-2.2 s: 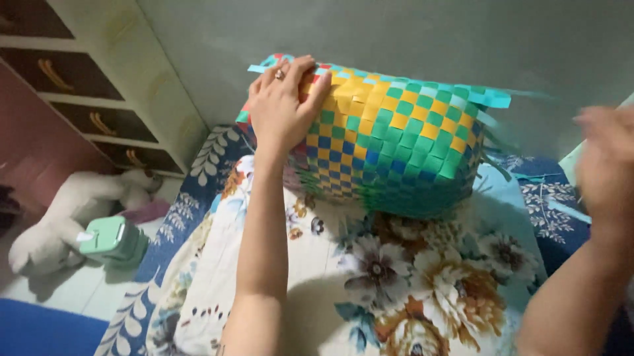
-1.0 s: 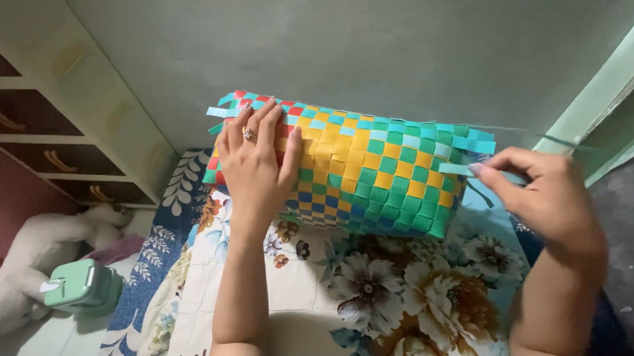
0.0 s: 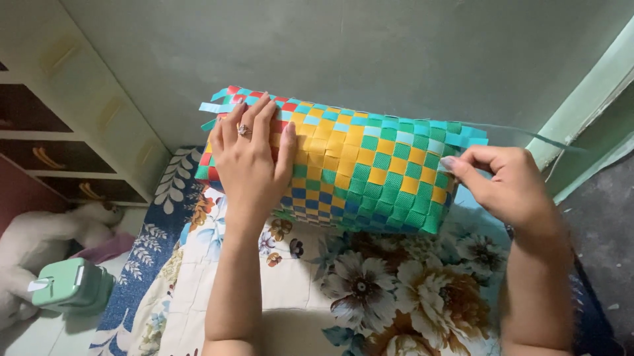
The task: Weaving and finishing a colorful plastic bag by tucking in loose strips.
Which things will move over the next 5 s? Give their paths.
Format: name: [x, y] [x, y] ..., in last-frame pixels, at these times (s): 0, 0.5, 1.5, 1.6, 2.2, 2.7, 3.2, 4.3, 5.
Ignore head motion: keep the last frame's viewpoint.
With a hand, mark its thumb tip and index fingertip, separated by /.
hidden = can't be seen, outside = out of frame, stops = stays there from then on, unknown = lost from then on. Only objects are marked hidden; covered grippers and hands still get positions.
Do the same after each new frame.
colorful woven plastic bag: [333, 161] [324, 181] [342, 179] [350, 179] [340, 186] [334, 178] [337, 180] [336, 204] [337, 197]
light blue plastic strip: [446, 165] [438, 182] [468, 172] [477, 159] [474, 173] [460, 200] [485, 183] [505, 170] [494, 172]
left hand: [290, 127]/[273, 104] [340, 181]/[309, 131] [408, 218]/[393, 137] [424, 212]/[402, 135] [417, 219]/[396, 134] [377, 176]/[356, 97] [417, 187]/[380, 110] [422, 197]/[388, 146] [418, 209]/[393, 152]
right hand: [451, 164]/[452, 179] [444, 183]/[447, 196] [472, 171]/[477, 178] [485, 160]/[490, 164] [484, 167]/[489, 169] [471, 198]/[461, 193] [499, 190]/[486, 183] [520, 176]/[518, 165] [506, 174]/[507, 174]

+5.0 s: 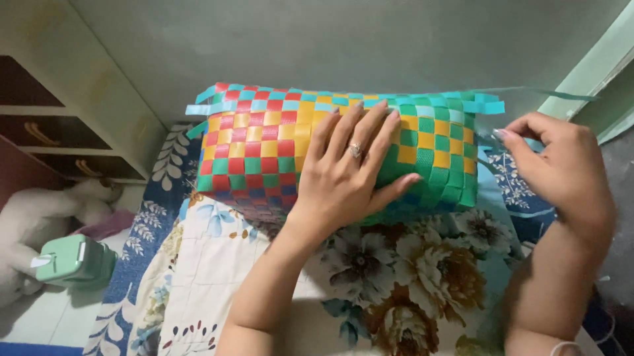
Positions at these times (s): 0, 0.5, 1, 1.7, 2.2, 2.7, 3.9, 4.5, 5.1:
colorful woven plastic bag: [339, 158] [340, 158] [340, 164] [336, 167] [334, 168] [331, 169] [330, 171] [327, 169] [326, 166]
light blue plastic strip: [494, 136] [492, 137] [482, 138] [470, 144] [478, 155] [460, 158] [459, 159] [468, 161] [449, 149]
left hand: [419, 169]/[394, 111] [418, 170]/[396, 112] [417, 173]/[396, 117] [413, 177]/[391, 133] stops
right hand: [506, 138]/[507, 138] [512, 146]/[498, 125] [493, 141]/[488, 144] [481, 148]/[477, 154] [488, 158]/[480, 162] [469, 160]/[467, 171] [463, 160]/[463, 171] [485, 170]/[479, 179] [472, 159]/[470, 167]

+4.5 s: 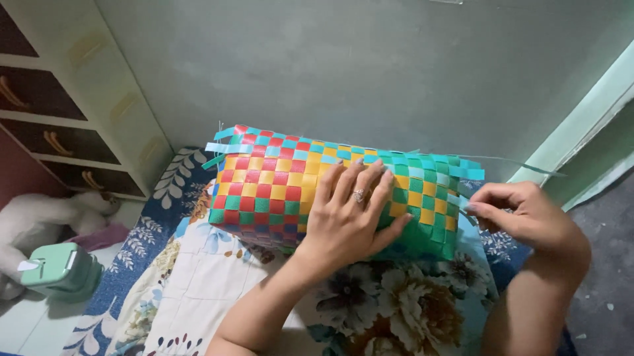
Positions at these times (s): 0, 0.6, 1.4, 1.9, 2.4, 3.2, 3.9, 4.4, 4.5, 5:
colorful woven plastic bag: [335, 196] [334, 193] [331, 205] [330, 209] [332, 213] [333, 213] [342, 208] stops
light blue plastic strip: [457, 202] [441, 189] [445, 206] [412, 223] [448, 222] [452, 203] [447, 200] [437, 192] [436, 189] [441, 198]
left hand: [409, 211]/[389, 170] [411, 211]/[391, 167] [411, 260]/[400, 187] [396, 254]/[404, 203] [387, 255]/[410, 210] [395, 262]/[410, 203] [411, 260]/[405, 184] stops
right hand: [472, 211]/[466, 219] [460, 200]/[458, 206] [486, 212]/[501, 199] [428, 224]/[419, 218] [467, 221]/[468, 237] [433, 195]/[440, 207] [446, 194]/[452, 204] [440, 186]/[444, 197] [439, 186]/[445, 200] [438, 193]/[448, 202]

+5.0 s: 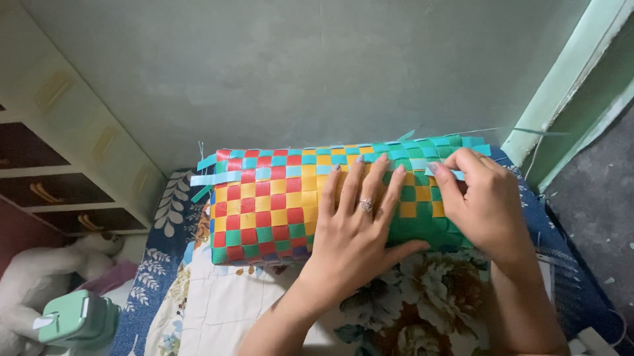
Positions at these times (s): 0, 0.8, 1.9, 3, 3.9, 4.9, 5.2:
light blue plastic strip: [441, 172] [445, 187] [441, 176] [446, 187] [442, 173] [430, 175] [442, 174]
right hand: [437, 168]/[449, 175] [444, 191]/[436, 184] [450, 178]/[449, 184] [442, 190]/[445, 192] [447, 171]/[452, 176] [429, 170]/[436, 177] [451, 170]/[457, 177]

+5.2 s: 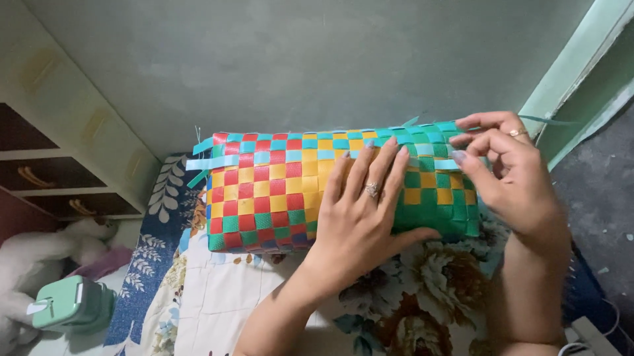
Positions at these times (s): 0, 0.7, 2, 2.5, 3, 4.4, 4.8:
colorful woven plastic bag: [342, 188] [337, 191] [338, 187] [341, 199] [341, 198] [349, 200] [349, 204]
light blue plastic strip: [448, 164] [448, 166] [390, 187] [415, 152] [397, 179] [419, 175] [437, 182]
left hand: [434, 228]/[401, 148] [437, 214]/[413, 151] [367, 166]/[348, 149] [402, 220]/[395, 166] [403, 232]/[365, 158] [408, 231]/[383, 159] [411, 232]/[381, 158]
right hand: [457, 160]/[463, 167] [426, 154]/[443, 165] [406, 212]/[392, 178] [434, 170]/[442, 136] [424, 190]/[424, 180] [442, 186]/[436, 171] [455, 193]/[456, 196]

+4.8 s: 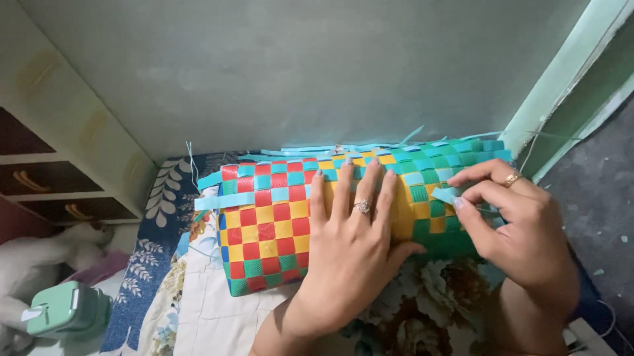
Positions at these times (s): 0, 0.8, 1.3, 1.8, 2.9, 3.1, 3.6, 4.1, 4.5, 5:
light blue plastic strip: [446, 196] [451, 198] [447, 196] [440, 202] [442, 197] [434, 195] [372, 191] [331, 197] [366, 195] [434, 205]
left hand: [419, 247]/[389, 173] [422, 249]/[392, 175] [420, 253]/[392, 180] [422, 256]/[397, 179] [413, 190]/[373, 179] [413, 205]/[384, 202] [322, 183]/[343, 187] [225, 170]/[223, 190] [327, 246]/[326, 259] [419, 215]/[396, 220]
right hand: [463, 207]/[464, 211] [436, 198]/[453, 210] [426, 202]/[440, 207] [446, 199]/[462, 206] [433, 205]/[445, 206] [438, 199]/[439, 187] [411, 203]/[410, 158] [394, 220]/[393, 164] [408, 245]/[396, 181] [440, 245]/[443, 237]

